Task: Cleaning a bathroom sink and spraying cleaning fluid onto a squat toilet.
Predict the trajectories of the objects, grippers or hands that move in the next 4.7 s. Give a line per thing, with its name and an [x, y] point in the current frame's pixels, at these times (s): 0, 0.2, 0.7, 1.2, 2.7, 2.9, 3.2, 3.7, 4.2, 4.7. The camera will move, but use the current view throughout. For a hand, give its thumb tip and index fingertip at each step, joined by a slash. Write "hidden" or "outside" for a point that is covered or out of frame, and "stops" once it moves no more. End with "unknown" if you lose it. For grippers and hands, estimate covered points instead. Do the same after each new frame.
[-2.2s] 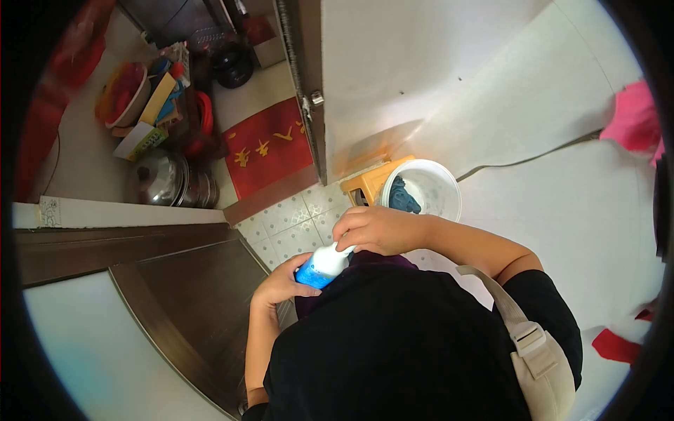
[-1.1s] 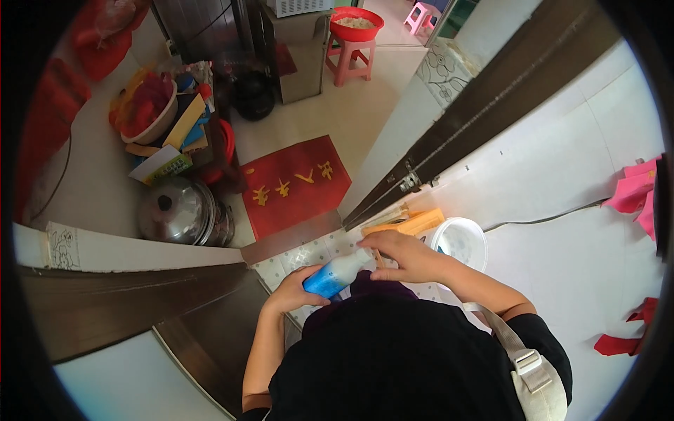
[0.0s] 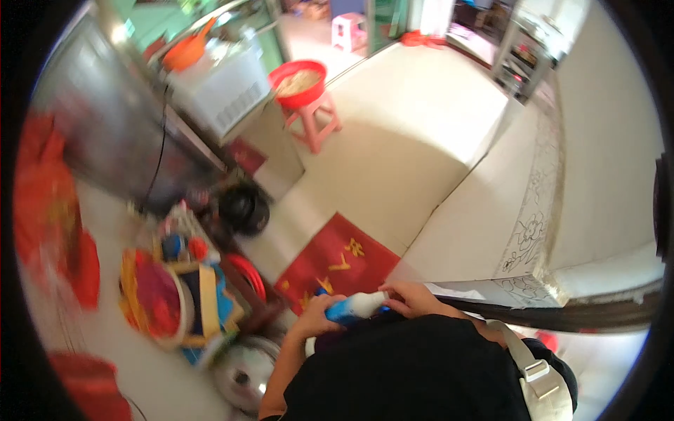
blue and white cleaner bottle: [354, 307] [332, 272] [304, 221] [362, 141] [510, 119] [509, 126] [509, 126] hidden hidden hidden
left hand: [345, 330]/[346, 301] [322, 300]/[333, 274] [300, 259]/[314, 238] [344, 193]/[356, 176] [497, 151]/[504, 138] [470, 159]/[475, 154] [410, 204]/[411, 204] [467, 227]/[455, 240] [428, 242]/[424, 251] [394, 288]/[391, 290]
right hand: [385, 305]/[381, 290] [354, 279]/[359, 264] [316, 235]/[327, 225] [356, 155]/[356, 157] [340, 222]/[335, 233] [333, 227]/[328, 235] [347, 234]/[346, 242] [311, 304]/[309, 309] [351, 353]/[351, 354] [398, 403]/[400, 402]

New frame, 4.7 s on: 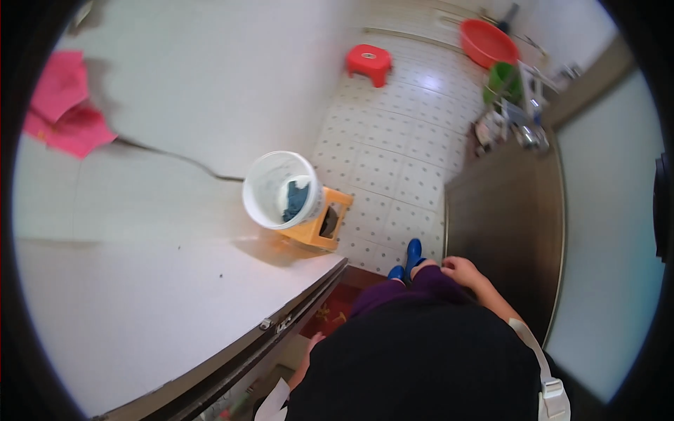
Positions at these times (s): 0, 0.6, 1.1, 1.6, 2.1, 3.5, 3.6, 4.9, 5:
blue cleaning cloth: [295, 200] [295, 200] [294, 229] [272, 222] [311, 51] [539, 172] [538, 175] [546, 189] [541, 181]
left hand: [320, 320]/[326, 317] [296, 206]/[287, 204] [318, 234]/[313, 226] [266, 210]/[265, 212] [303, 40]/[306, 38] [474, 52]/[477, 61] [484, 55]/[486, 64] [567, 160]/[570, 162] [564, 159]/[565, 160]
right hand: [441, 271]/[443, 263] [430, 179]/[430, 174] [458, 190]/[462, 187] [425, 170]/[430, 170] [413, 87]/[412, 88] [531, 156]/[538, 163] [534, 160]/[540, 165] [552, 179]/[557, 187] [563, 189]/[568, 197]

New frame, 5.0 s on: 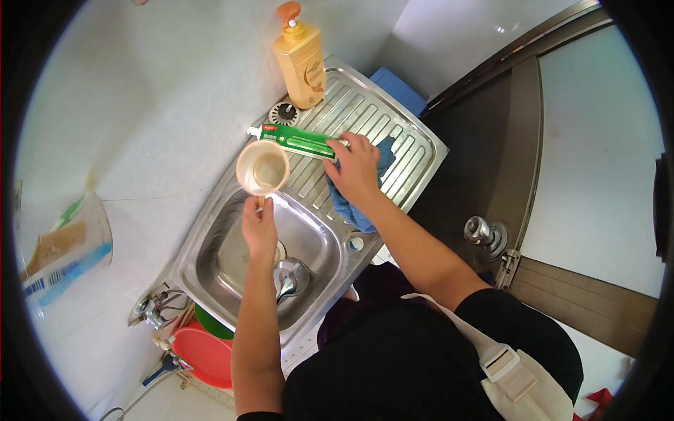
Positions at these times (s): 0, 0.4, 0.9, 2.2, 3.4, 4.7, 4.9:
blue cleaning cloth: [361, 195] [361, 195] [361, 195] [361, 181] [321, 136] [290, 149] [290, 147]
translucent beige plastic mug: [262, 169] [256, 213] [250, 243] [249, 273] [247, 289] [260, 300] [254, 306]
green toothpaste tube: [298, 141] [292, 147] [329, 108] [355, 90] stops
left hand: [272, 201]/[262, 198] [258, 244]/[258, 245] [250, 271]/[252, 271] [252, 299]/[255, 301] [247, 314]/[247, 310] [259, 323]/[261, 322] [261, 328]/[261, 327]
right hand: [330, 162]/[332, 145] [318, 150]/[317, 144] [353, 114]/[356, 111] [336, 206]/[335, 195] [323, 149]/[317, 141] [286, 162]/[284, 156] [283, 161]/[277, 155]

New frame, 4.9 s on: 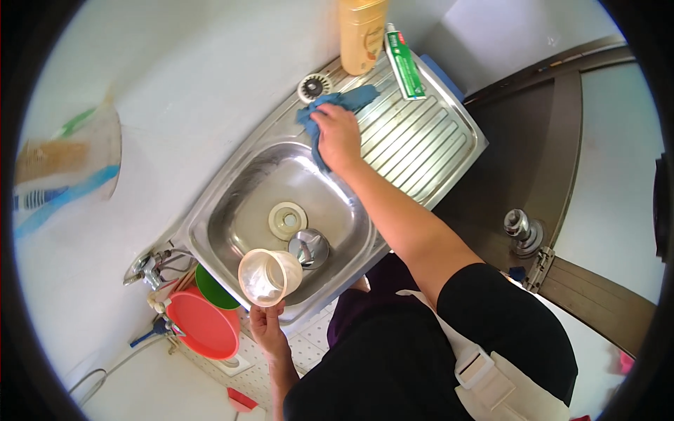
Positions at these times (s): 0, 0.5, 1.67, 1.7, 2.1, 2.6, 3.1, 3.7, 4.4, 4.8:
blue cleaning cloth: [329, 112] [306, 114] [214, 180] [204, 194] [204, 210] [227, 163] [316, 105] [312, 104] [347, 145] [312, 122]
translucent beige plastic mug: [269, 277] [256, 301] [255, 341] [256, 341] [255, 347] [251, 341] [249, 319] [245, 297] [254, 297] [255, 303]
left hand: [269, 302]/[269, 302] [261, 325]/[265, 326] [264, 360]/[267, 357] [265, 360]/[267, 357] [265, 365]/[263, 358] [261, 361]/[260, 354] [256, 343]/[250, 333] [247, 323]/[248, 315] [256, 323]/[254, 314] [260, 327]/[259, 321]
right hand: [320, 125]/[314, 118] [293, 130]/[284, 118] [223, 197]/[211, 197] [214, 210]/[203, 211] [225, 219]/[213, 220] [242, 175]/[238, 173] [317, 101]/[317, 95] [311, 103]/[313, 99] [354, 159]/[344, 146] [303, 121]/[295, 106]

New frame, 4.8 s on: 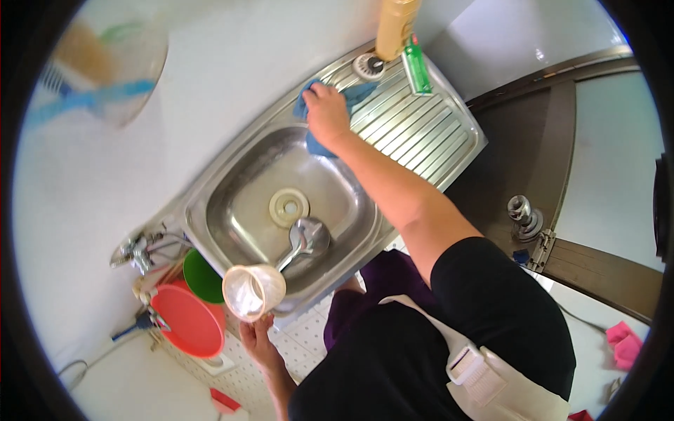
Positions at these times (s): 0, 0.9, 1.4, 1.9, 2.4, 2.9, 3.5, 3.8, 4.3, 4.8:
blue cleaning cloth: [321, 111] [281, 177] [257, 212] [269, 182] [230, 269] [241, 234] [297, 176] [311, 198] [284, 170] [294, 174]
translucent beige plastic mug: [253, 292] [245, 337] [250, 344] [254, 346] [255, 351] [240, 329] [262, 185] [349, 97] [401, 73] [401, 72]
left hand: [257, 317]/[256, 311] [257, 358]/[256, 353] [261, 362]/[265, 359] [266, 365]/[269, 361] [270, 369]/[272, 365] [250, 355]/[254, 349] [268, 226]/[272, 220] [351, 131]/[348, 131] [401, 96]/[394, 93] [305, 197]/[291, 177]
right hand: [313, 109]/[306, 93] [291, 176]/[281, 174] [266, 220]/[263, 222] [260, 179]/[255, 166] [245, 267]/[234, 268] [246, 226]/[237, 222] [312, 206]/[300, 187] [314, 211]/[303, 189] [300, 206]/[290, 197] [307, 202]/[297, 190]

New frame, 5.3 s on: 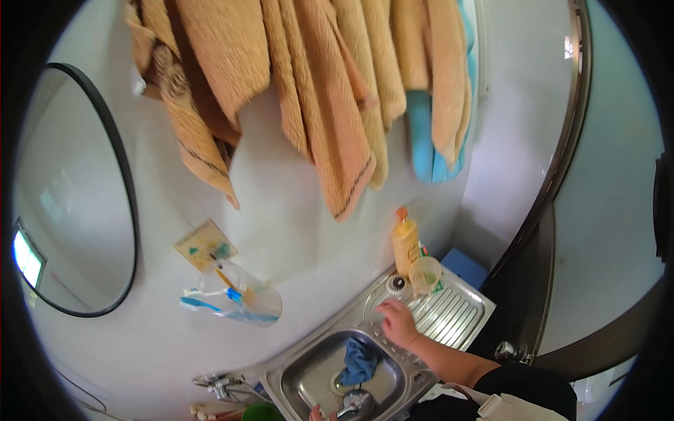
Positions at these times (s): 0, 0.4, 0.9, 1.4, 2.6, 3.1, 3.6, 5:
translucent beige plastic mug: [424, 276] [428, 274] [368, 309] [216, 86] [168, 216] [208, 192] [141, 16] [65, 120]
left hand: [333, 415]/[316, 407] [328, 420]/[313, 412] [324, 419]/[311, 411] outside/[306, 417] outside outside outside outside
right hand: [385, 320]/[378, 308] [435, 285]/[433, 278] [381, 317]/[381, 312] [268, 54]/[279, 77] [155, 195]/[178, 192] [195, 166]/[214, 161] unknown

